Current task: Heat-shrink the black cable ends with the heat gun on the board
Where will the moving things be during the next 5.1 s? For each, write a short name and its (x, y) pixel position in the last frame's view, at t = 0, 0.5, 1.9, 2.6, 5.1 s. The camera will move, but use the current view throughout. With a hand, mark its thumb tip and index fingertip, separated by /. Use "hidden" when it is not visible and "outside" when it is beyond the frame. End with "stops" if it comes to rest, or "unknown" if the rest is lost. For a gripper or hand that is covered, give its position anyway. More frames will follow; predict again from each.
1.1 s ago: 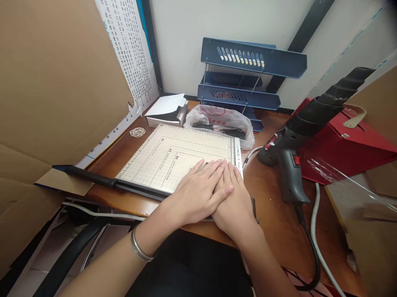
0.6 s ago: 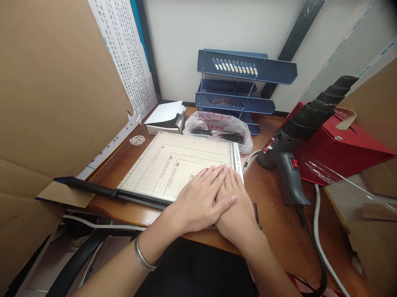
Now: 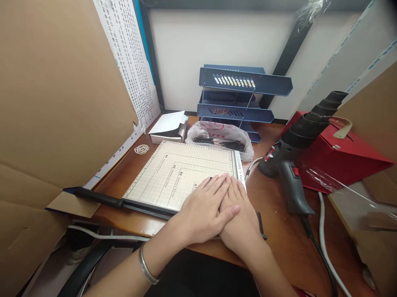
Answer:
bunch of black heat-shrink tubes: (203, 140) (210, 139) (209, 134) (206, 120) hidden
left hand: (240, 208)/(233, 180) (203, 141)/(206, 139) (208, 140)/(207, 136) (212, 123)/(210, 129) unknown
right hand: (211, 203)/(215, 179) (210, 198)/(221, 178) stops

